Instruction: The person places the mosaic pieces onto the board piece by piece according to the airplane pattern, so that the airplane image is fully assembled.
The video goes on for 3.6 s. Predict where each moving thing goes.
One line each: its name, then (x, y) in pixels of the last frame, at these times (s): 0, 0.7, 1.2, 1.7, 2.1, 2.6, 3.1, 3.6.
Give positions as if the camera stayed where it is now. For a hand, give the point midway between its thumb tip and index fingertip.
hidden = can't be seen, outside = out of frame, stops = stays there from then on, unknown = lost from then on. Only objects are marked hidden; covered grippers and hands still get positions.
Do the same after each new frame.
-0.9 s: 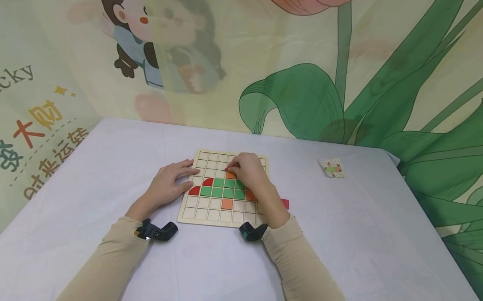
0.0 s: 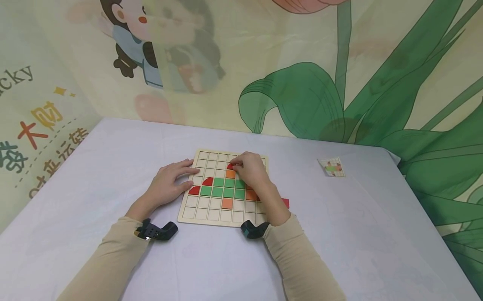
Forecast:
red quarter-circle mosaic piece: (286, 203) (286, 203) (286, 203) (281, 182) (277, 176) (233, 203) (228, 213) (227, 213)
right hand: (231, 166) (232, 168) (275, 189) (278, 186) (273, 181) (232, 201) (227, 211) (227, 215)

